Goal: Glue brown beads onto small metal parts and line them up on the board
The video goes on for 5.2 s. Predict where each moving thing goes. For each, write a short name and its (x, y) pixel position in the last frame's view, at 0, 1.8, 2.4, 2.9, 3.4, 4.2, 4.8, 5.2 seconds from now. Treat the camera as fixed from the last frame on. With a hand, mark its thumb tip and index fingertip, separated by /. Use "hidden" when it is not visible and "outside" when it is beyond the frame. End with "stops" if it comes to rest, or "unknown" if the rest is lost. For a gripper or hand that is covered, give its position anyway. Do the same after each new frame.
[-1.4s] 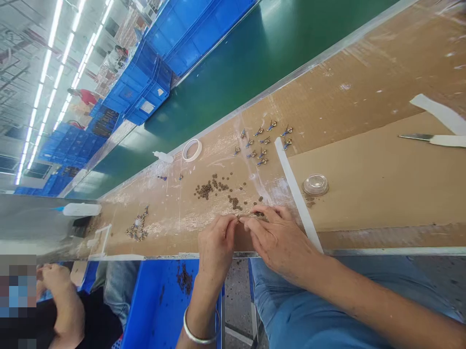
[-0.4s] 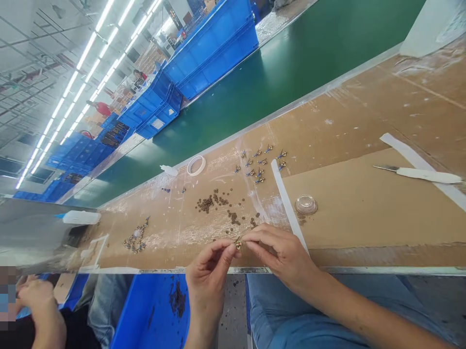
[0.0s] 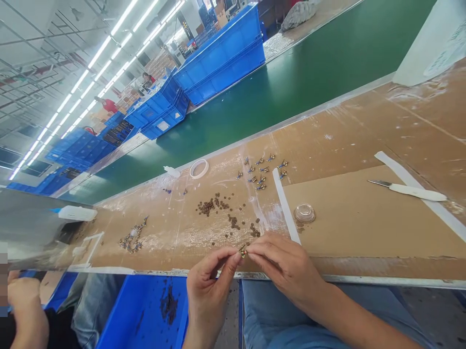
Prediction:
pile of small blue metal parts: (133, 238) hidden (169, 217) (183, 221) stops
small blue and gold metal part: hidden hidden (138, 215) (163, 221) (211, 231) (317, 202) (326, 202) (316, 204)

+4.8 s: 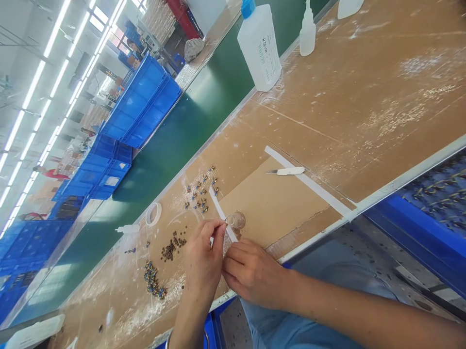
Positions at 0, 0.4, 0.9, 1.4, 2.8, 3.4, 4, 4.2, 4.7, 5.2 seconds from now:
small blue and gold metal part: (226, 222) (216, 229) (201, 277) (204, 276) (207, 272) (204, 273) (194, 302) (193, 306) (181, 279) (189, 185)
left hand: (222, 225)/(226, 227) (214, 236)/(218, 235) (200, 279)/(205, 278) (202, 281)/(210, 276) (200, 277)/(211, 274) (202, 277)/(208, 276) (200, 312)/(201, 306) (199, 317)/(200, 310) (187, 277)/(191, 276) (191, 176)/(192, 179)
right hand: (224, 268)/(228, 275) (224, 267)/(224, 274) (223, 273)/(220, 278) (223, 273)/(218, 275) (223, 272)/(219, 274) (223, 273)/(218, 274) (208, 297)/(201, 299) (209, 301)/(201, 304) (208, 288)/(197, 286) (217, 278)/(206, 284)

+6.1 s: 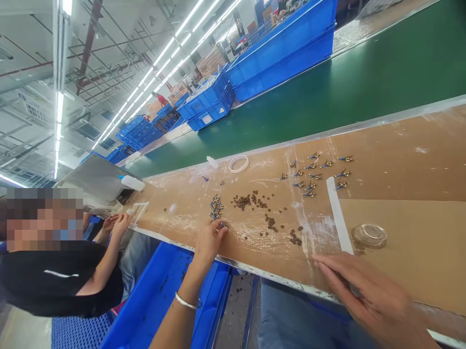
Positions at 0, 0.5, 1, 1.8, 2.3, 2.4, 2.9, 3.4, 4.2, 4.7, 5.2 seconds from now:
small blue and gold metal part: (223, 226) (229, 224) (259, 220) (374, 218) (387, 221) (367, 216) (248, 234) (245, 235) (246, 236) (269, 215) hidden
left hand: (223, 228)/(225, 223) (229, 227)/(232, 225) (261, 222)/(256, 218) (368, 218)/(368, 222) (376, 220)/(376, 225) (362, 220)/(359, 224) (247, 235)/(243, 235) (242, 235)/(244, 237) (244, 234)/(246, 236) (269, 214)/(264, 213) unknown
right hand: (328, 270)/(314, 259) (329, 267)/(316, 259) (333, 263)/(316, 256) (331, 256)/(327, 266) (332, 255)/(328, 265) (333, 256)/(326, 260) (339, 265)/(323, 257) (329, 264)/(317, 254) (329, 264)/(319, 255) (333, 262)/(318, 257) (338, 261)/(318, 255)

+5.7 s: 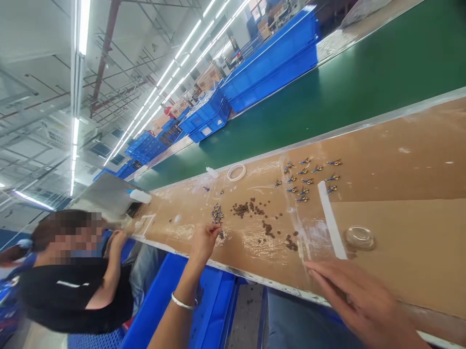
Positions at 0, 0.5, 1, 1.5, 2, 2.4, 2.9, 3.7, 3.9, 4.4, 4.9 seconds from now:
small blue and gold metal part: (221, 234) (225, 234) (288, 215) (325, 212) (333, 215) (342, 218) (336, 218) (255, 236) (256, 236) (257, 237) (261, 237)
left hand: (221, 227)/(223, 231) (228, 237)/(229, 234) (294, 217)/(286, 215) (342, 216)/(323, 210) (346, 217)/(332, 213) (350, 221)/(343, 221) (346, 223)/(338, 221) (255, 237)/(255, 238) (254, 234)/(253, 235) (258, 234)/(255, 235) (262, 236)/(260, 239)
right hand: (322, 276)/(307, 266) (320, 274)/(305, 267) (322, 266)/(308, 263) (318, 263)/(313, 270) (319, 263)/(316, 270) (320, 262)/(318, 271) (323, 261)/(319, 270) (322, 268)/(310, 263) (315, 270)/(303, 265) (318, 271)/(306, 264) (320, 270)/(308, 265)

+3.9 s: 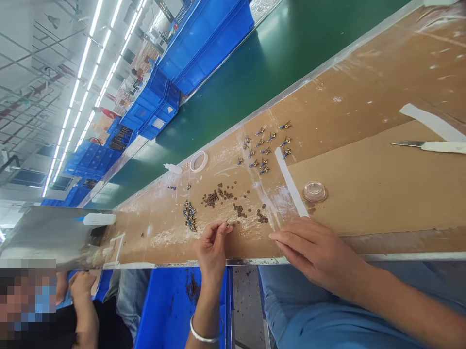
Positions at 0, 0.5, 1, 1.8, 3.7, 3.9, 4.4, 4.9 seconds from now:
small blue and gold metal part: (229, 224) (230, 224) (234, 223) (235, 222) (301, 140) stops
small blue and gold metal part: hidden hidden hidden hidden (202, 232) (203, 233) (276, 187) (306, 180)
left hand: (225, 223)/(225, 224) (228, 221)/(227, 223) (233, 222)/(233, 225) (234, 222)/(234, 226) (202, 235)/(201, 234) (209, 230)/(207, 230) (281, 189)/(269, 188) (306, 183)/(299, 180)

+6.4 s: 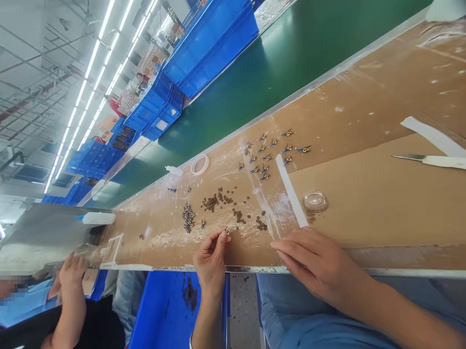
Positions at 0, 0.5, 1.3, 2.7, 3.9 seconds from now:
small blue and gold metal part: (227, 231) (230, 228) (229, 227) (239, 225) (242, 221)
left hand: (226, 233)/(224, 230) (228, 229)/(229, 226) (228, 233)/(230, 230) (239, 225)/(238, 225) (242, 223)/(239, 223)
right hand: (284, 251)/(274, 250) (260, 242)/(253, 244) (251, 237)/(251, 241) (273, 252)/(269, 254) (272, 252)/(273, 254)

